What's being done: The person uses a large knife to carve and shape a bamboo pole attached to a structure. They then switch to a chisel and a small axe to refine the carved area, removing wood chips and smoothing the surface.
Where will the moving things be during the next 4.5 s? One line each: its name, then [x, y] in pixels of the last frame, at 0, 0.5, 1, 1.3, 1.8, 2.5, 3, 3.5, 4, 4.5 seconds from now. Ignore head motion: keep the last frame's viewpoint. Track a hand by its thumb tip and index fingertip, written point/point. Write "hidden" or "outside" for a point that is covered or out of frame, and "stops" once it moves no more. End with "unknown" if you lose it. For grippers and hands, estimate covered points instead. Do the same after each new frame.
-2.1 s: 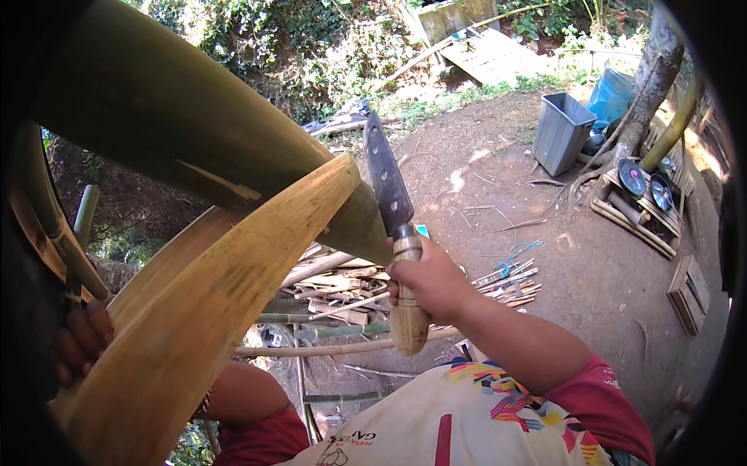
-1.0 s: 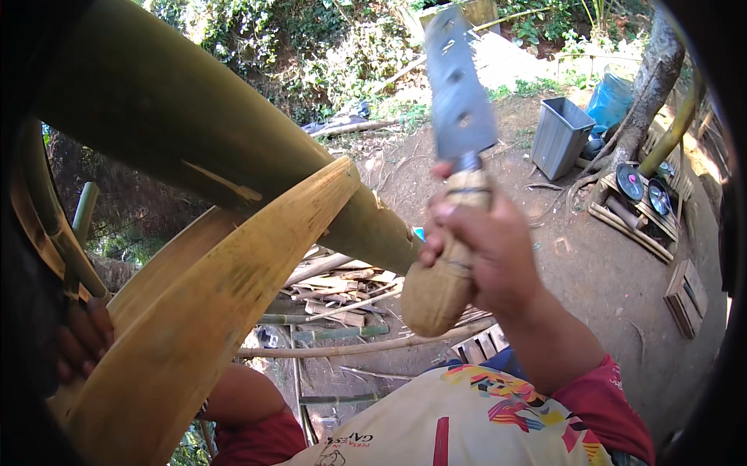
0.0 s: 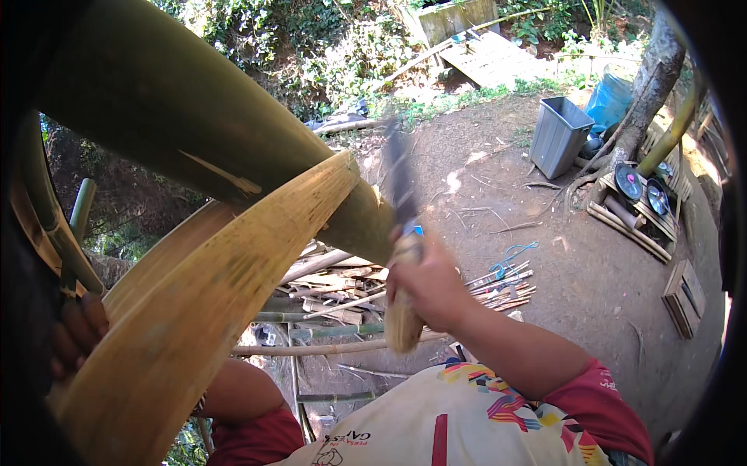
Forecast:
large perforated knife with wooden handle: [405, 219] [400, 222] [412, 198] [400, 233] [405, 210] [463, 182] [400, 233] [406, 213] [424, 188] [516, 134]
left hand: [102, 313]/[69, 308] [105, 298]/[61, 302] [101, 319]/[60, 316] [103, 302]/[60, 308] [96, 307]/[67, 311] [104, 302]/[72, 302] [98, 292]/[70, 296] [99, 310]/[63, 314] [105, 292]/[78, 298] [104, 308]/[76, 301]
right hand: [395, 262]/[400, 231] [397, 259]/[395, 238] [403, 247]/[400, 221] [396, 264]/[398, 235] [398, 259]/[396, 230] [414, 249]/[419, 211] [398, 261]/[398, 232] [401, 256]/[395, 234] [415, 247]/[409, 207] [484, 202]/[478, 149]

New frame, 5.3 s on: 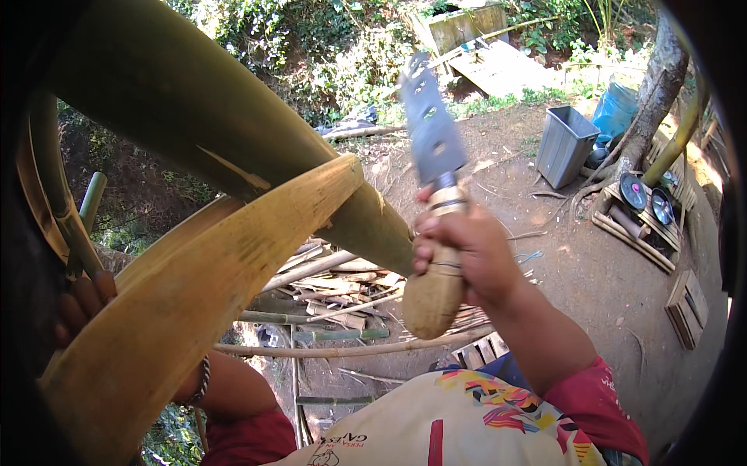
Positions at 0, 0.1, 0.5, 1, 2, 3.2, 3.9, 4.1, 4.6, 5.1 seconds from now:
large perforated knife with wooden handle: [444, 172] [539, 129] [525, 134] [531, 149] [411, 231] [435, 212] [537, 144] [407, 232] [439, 180] [535, 152]
left hand: [117, 268]/[85, 275] [121, 275]/[88, 278] [108, 301]/[90, 278] [98, 298]/[85, 274] [86, 302]/[76, 280] [93, 299]/[81, 273] [98, 303]/[84, 283] [98, 294]/[83, 275] [100, 303]/[86, 282] [101, 301]/[84, 280]
right hand: [435, 226]/[428, 194] [483, 196]/[481, 151] [477, 198]/[478, 160] [464, 208]/[469, 171] [406, 266]/[406, 242] [407, 253]/[407, 226] [474, 205]/[483, 164] [398, 267]/[397, 246] [429, 234]/[420, 204] [459, 223]/[464, 175]

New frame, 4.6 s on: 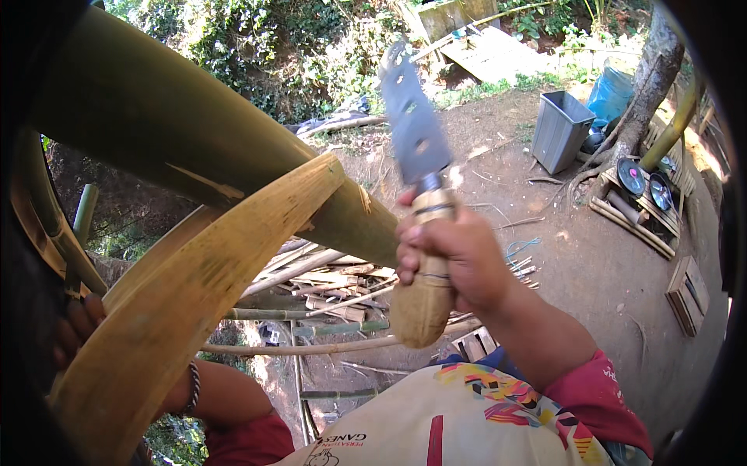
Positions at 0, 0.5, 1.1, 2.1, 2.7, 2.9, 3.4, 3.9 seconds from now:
large perforated knife with wooden handle: [427, 175] [531, 144] [400, 247] [490, 179] [474, 244] [457, 270] [403, 265] [516, 230]
left hand: [92, 321]/[77, 301] [92, 320]/[75, 299] [92, 304]/[71, 292] [94, 292]/[69, 301] [76, 292]/[53, 330] [72, 332]/[43, 325] unknown
right hand: [417, 234]/[408, 201] [448, 223]/[454, 169] [394, 284]/[389, 262] [431, 246]/[435, 208] [465, 274]/[461, 259] [456, 296]/[444, 280] [396, 294]/[385, 276] [487, 241]/[483, 223]

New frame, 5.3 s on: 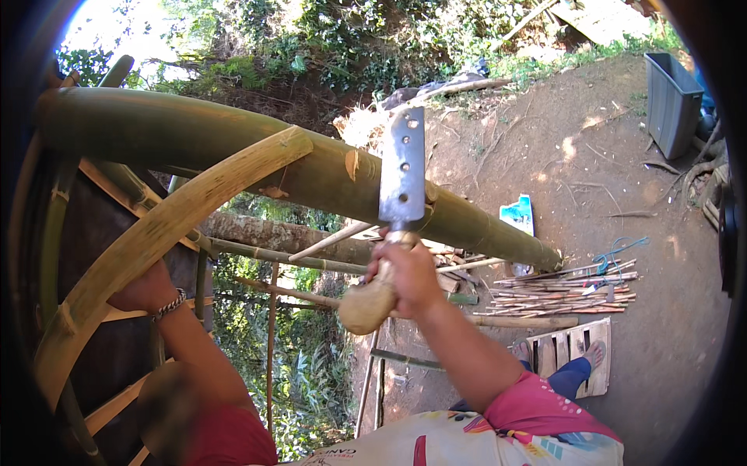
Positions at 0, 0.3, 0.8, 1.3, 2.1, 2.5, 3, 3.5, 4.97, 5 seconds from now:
large perforated knife with wooden handle: [402, 221] [482, 217] [394, 220] [463, 199] [497, 202] [529, 197] [438, 220] [407, 223] [390, 219] [401, 216]
left hand: [121, 255]/[112, 257] [102, 278]/[109, 259] [97, 284]/[102, 257] [102, 288]/[104, 262] [105, 277]/[104, 265] [98, 289]/[103, 265] [97, 283]/[102, 257] [97, 284]/[104, 261] [94, 290]/[100, 258] [93, 292]/[100, 260]
right hand: [402, 243]/[402, 230] [456, 223]/[462, 211] [424, 233]/[428, 222] [450, 221]/[452, 205] [472, 219]/[476, 205] [486, 215]/[491, 200] [419, 235]/[428, 221] [397, 248]/[400, 234] [424, 226]/[425, 214] [410, 230]/[411, 217]

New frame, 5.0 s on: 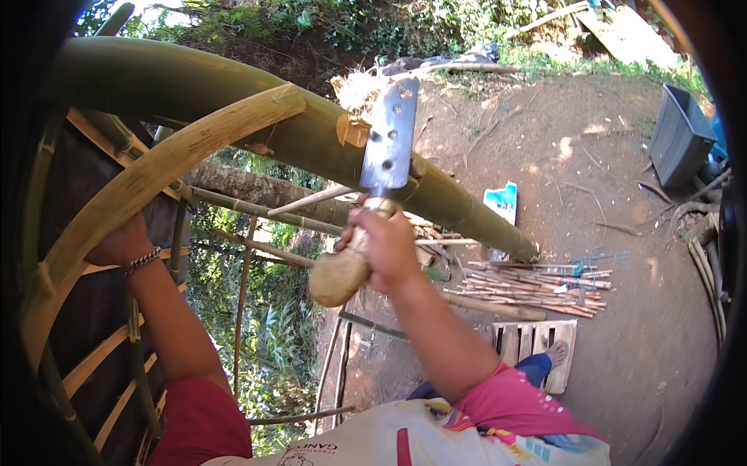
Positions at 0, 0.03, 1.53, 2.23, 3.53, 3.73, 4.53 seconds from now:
large perforated knife with wooden handle: [381, 189] [392, 188] [384, 199] [527, 207] [381, 199] [526, 183] [532, 185]
left hand: [73, 241]/[82, 207] [73, 243]/[81, 208] [74, 238]/[84, 205] [75, 247]/[81, 210] [113, 190]/[94, 200] [106, 208]/[91, 216] [76, 247]/[87, 213]
right hand: [414, 202]/[417, 190] [399, 203]/[402, 190] [396, 219]/[399, 208] [450, 200]/[457, 189] [380, 217]/[382, 207] [469, 196]/[474, 189] [456, 199]/[460, 188]

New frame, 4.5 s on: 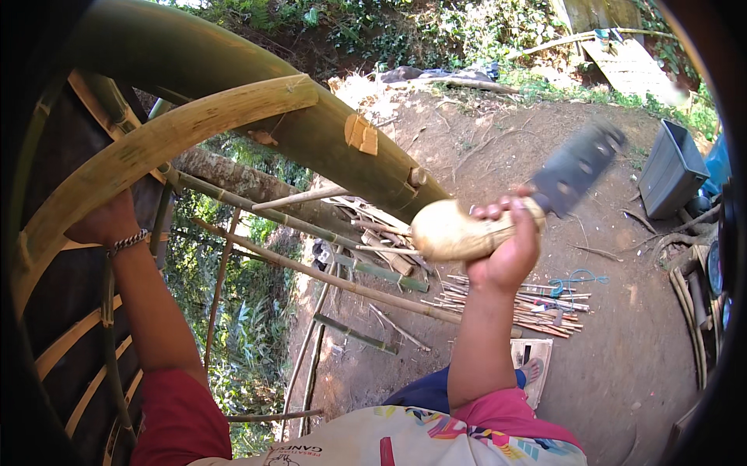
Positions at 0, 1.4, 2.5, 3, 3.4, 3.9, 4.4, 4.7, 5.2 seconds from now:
large perforated knife with wooden handle: [542, 200] hidden [577, 452] [613, 353] [612, 281] [664, 274] [569, 289] [520, 294] [512, 300]
left hand: [59, 209]/[75, 173] [131, 156]/[88, 175] unknown
right hand: [466, 205]/[470, 194] [558, 450]/[558, 451] [564, 458]/[567, 461] [605, 376]/[614, 373] [627, 296]/[629, 289] [666, 283]/[671, 278] [587, 289]/[582, 281] [533, 292]/[530, 285] [552, 305]/[547, 304]

